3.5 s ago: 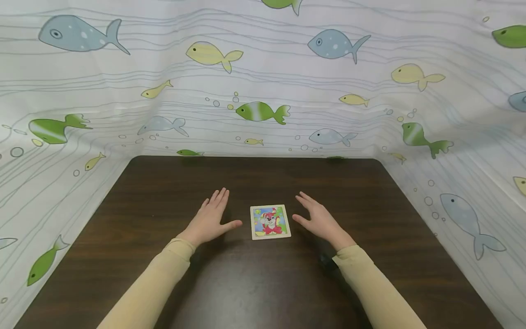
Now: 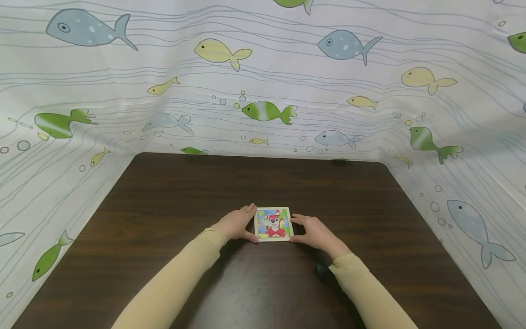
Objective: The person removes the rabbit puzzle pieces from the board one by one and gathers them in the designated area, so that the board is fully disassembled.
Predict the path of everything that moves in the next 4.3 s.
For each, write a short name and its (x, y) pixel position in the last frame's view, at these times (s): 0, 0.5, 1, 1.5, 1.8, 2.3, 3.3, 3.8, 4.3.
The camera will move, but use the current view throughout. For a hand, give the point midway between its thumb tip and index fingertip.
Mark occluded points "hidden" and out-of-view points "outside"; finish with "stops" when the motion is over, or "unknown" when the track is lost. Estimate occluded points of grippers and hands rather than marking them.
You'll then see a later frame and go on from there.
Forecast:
right hand: (285, 231) (286, 231) (282, 226) (265, 221) (258, 218) stops

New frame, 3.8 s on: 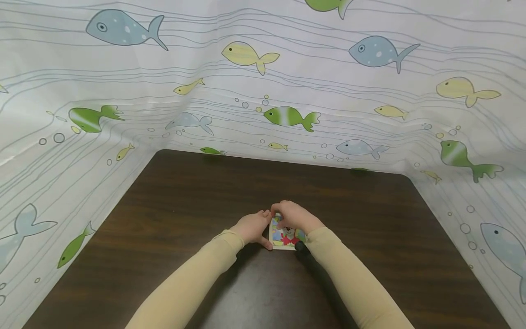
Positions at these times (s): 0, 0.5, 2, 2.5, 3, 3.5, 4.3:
blue and yellow corner puzzle piece: (278, 219) (278, 219) (279, 218) (281, 217) (294, 214) (313, 217) (316, 218)
right hand: (270, 225) (272, 227) (273, 220) (275, 215) (291, 211) (311, 214) (313, 215)

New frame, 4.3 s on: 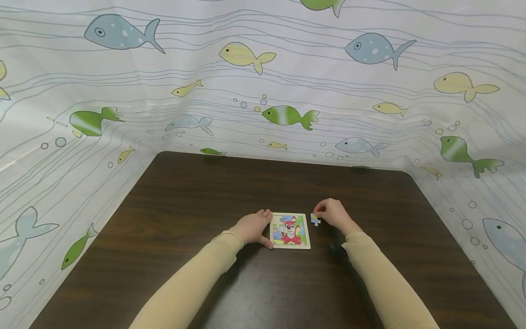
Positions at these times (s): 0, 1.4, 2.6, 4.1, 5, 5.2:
right hand: (312, 215) (304, 213) (282, 221) (284, 221) (286, 218) (286, 216)

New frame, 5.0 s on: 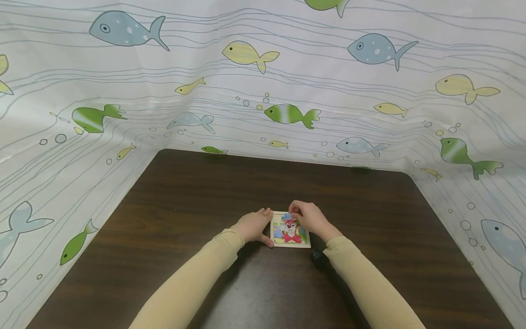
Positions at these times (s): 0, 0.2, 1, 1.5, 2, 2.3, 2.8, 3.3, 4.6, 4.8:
blue and red edge puzzle piece: (288, 218) (289, 217) (297, 213) (307, 213) (318, 213) (322, 215) (329, 218) stops
right hand: (287, 216) (287, 215) (296, 211) (305, 211) (316, 210) (321, 212) (329, 215) (329, 216) (328, 215) (327, 213)

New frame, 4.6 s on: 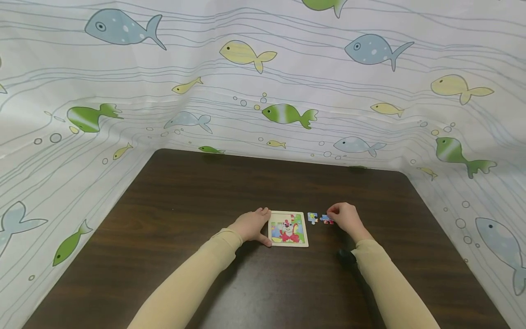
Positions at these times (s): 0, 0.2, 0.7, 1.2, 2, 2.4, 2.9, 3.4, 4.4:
right hand: (325, 215) (324, 212) (312, 212) (301, 216) (290, 220) (290, 222) stops

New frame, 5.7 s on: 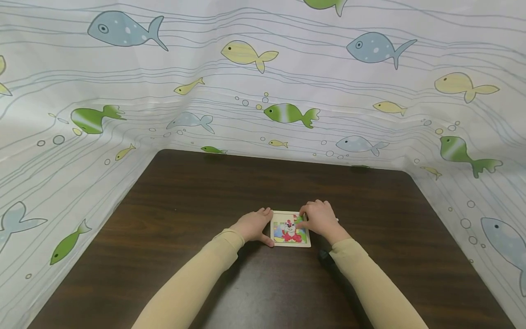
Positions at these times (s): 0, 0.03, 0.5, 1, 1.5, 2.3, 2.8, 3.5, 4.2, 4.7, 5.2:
green and pink corner puzzle piece: (300, 218) (300, 218) (300, 218) (299, 217) (299, 217) (314, 217) (327, 217) (342, 219) (347, 221) stops
right hand: (294, 225) (294, 225) (296, 223) (295, 221) (297, 215) (314, 213) (326, 214) (342, 217) (348, 219) stops

